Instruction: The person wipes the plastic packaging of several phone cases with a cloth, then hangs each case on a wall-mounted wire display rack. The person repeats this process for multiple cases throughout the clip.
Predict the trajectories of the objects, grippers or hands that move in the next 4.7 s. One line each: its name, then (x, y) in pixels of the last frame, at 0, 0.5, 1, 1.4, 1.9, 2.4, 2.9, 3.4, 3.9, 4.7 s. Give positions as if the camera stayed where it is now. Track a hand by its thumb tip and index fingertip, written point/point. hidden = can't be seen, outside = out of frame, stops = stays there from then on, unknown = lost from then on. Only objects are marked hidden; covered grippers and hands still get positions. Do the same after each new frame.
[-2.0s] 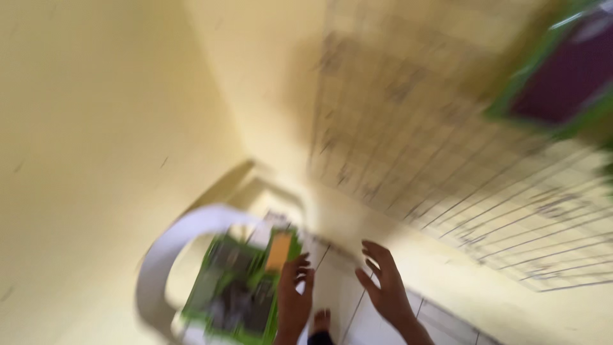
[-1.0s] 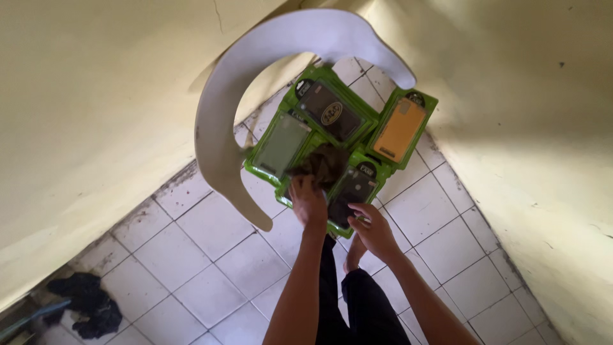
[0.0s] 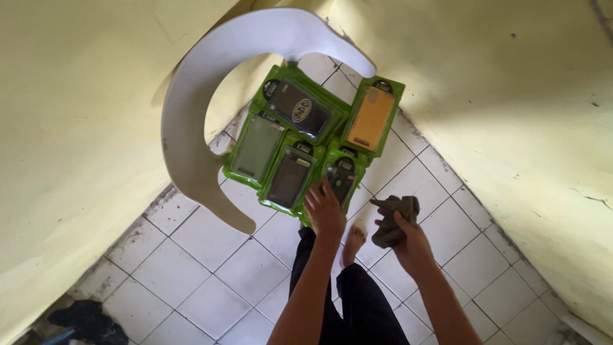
dark brown cloth: (395, 218) (417, 259) outside hidden hidden outside hidden outside outside (303, 165)
black phone case in green packaging: (340, 181) (334, 230) outside outside outside (361, 343) outside (319, 330) (257, 260) (258, 254)
left hand: (339, 205)/(320, 176) (324, 231)/(306, 198) outside/(391, 287) outside outside (328, 329)/(311, 256) outside/(373, 340) (250, 276)/(284, 242) (208, 238)/(251, 216) (247, 248)/(230, 235)
right hand: (398, 214)/(389, 205) (418, 250)/(417, 229) outside outside outside outside outside outside outside (302, 178)/(311, 166)

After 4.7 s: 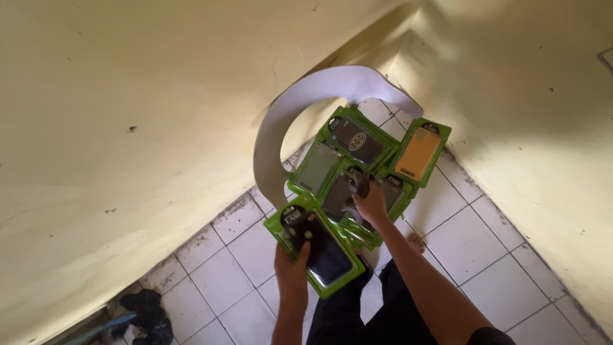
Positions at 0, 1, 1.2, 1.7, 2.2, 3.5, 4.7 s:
dark brown cloth: (357, 182) hidden hidden hidden hidden (337, 218) (450, 297)
black phone case in green packaging: (316, 249) outside hidden hidden hidden hidden hidden
smoky olive phone case in green packaging: (387, 198) (387, 198) (387, 198) (387, 198) (387, 198) (387, 198) (364, 241)
left hand: (308, 243)/(293, 231) outside unknown
right hand: (353, 195)/(362, 186) outside outside unknown

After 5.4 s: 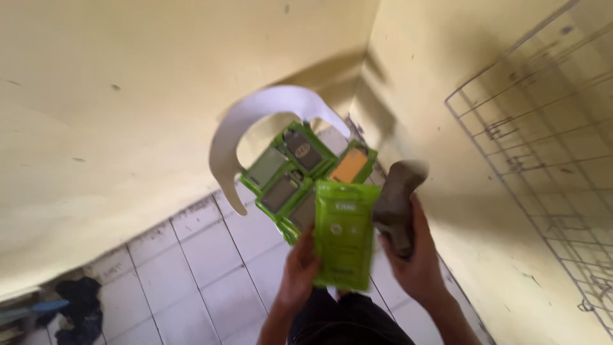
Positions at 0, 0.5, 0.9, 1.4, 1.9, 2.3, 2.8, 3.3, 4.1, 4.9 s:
dark brown cloth: (397, 204) outside (420, 344) outside outside outside outside (394, 337) (272, 174) (297, 169)
smoky olive phone case in green packaging: (344, 235) (375, 283) (378, 309) (382, 313) (371, 262) (410, 250) (382, 250) (351, 238) (298, 229) (268, 206)
left hand: (320, 259)/(313, 222) (336, 260)/(366, 239) (346, 272)/(388, 259) (339, 268)/(384, 260) (344, 225)/(373, 240) (349, 230)/(355, 195) (361, 225)/(383, 206) (307, 192)/(359, 204) (282, 198)/(295, 190) (255, 189)/(266, 195)
right hand: (385, 241)/(414, 201) (364, 335)/(351, 283) (390, 300)/(367, 265) (536, 328)/(564, 295) (388, 332)/(357, 286) (428, 308)/(450, 282) (572, 310)/(601, 287) (360, 310)/(336, 280) (310, 205)/(288, 179) (302, 192)/(305, 179)

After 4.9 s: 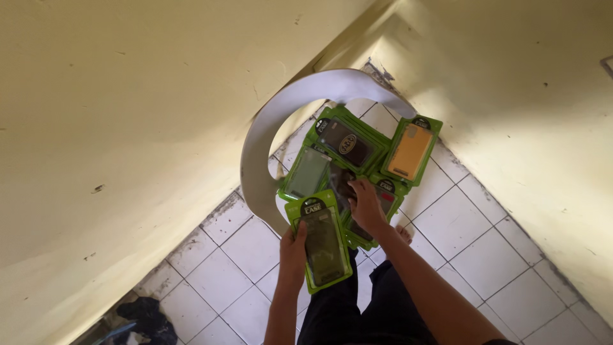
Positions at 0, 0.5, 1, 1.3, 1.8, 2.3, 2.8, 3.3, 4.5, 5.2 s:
dark brown cloth: (343, 184) (335, 191) (335, 191) hidden hidden hidden hidden hidden (345, 181) (443, 197)
smoky olive phone case in green packaging: (320, 241) (374, 244) outside hidden hidden hidden hidden hidden hidden hidden
left hand: (300, 222)/(313, 223) (360, 215)/(369, 214) outside unknown
right hand: (349, 199)/(349, 183) (416, 228)/(406, 222) outside unknown

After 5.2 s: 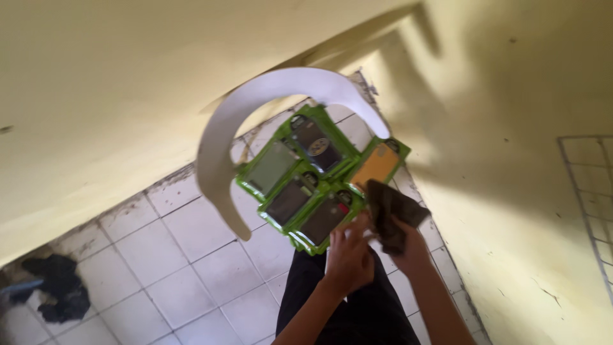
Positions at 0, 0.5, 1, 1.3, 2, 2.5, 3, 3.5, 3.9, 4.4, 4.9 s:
dark brown cloth: (391, 213) (437, 238) (436, 231) (433, 231) (490, 236) (311, 309) outside outside outside outside outside
orange phone case in green packaging: (377, 167) (377, 159) (374, 158) (363, 171) (409, 248) (315, 263) (276, 279) outside outside outside outside
left hand: (363, 250)/(374, 233) (392, 179)/(374, 143) (371, 175)/(367, 149) (369, 179)/(366, 156) (386, 224)/(407, 218) (280, 208)/(341, 199) (212, 250)/(267, 201) (257, 325)/(301, 270) outside outside outside
right hand: (395, 216)/(386, 215) (440, 238)/(432, 236) (439, 231)/(430, 230) (436, 232)/(428, 229) (458, 249)/(482, 218) outside/(275, 318) outside/(364, 335) outside outside outside outside

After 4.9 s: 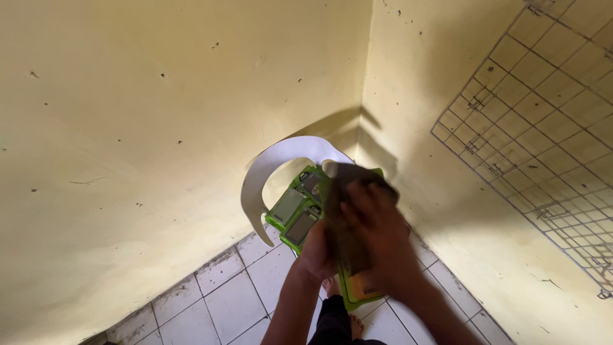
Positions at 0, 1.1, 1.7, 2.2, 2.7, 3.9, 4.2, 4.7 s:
dark brown cloth: (352, 209) (340, 162) (290, 225) (300, 212) (316, 198) hidden hidden hidden
orange phone case in green packaging: (359, 244) (289, 206) (266, 164) (269, 224) (293, 224) outside outside outside
left hand: (327, 202)/(360, 201) (261, 172)/(290, 174) (235, 140)/(256, 138) (250, 207)/(265, 207) (274, 202)/(288, 205) outside outside outside
right hand: (353, 249)/(353, 207) (340, 164)/(334, 142) (300, 247)/(291, 220) (308, 224)/(308, 205) (322, 225)/(327, 204) outside outside outside

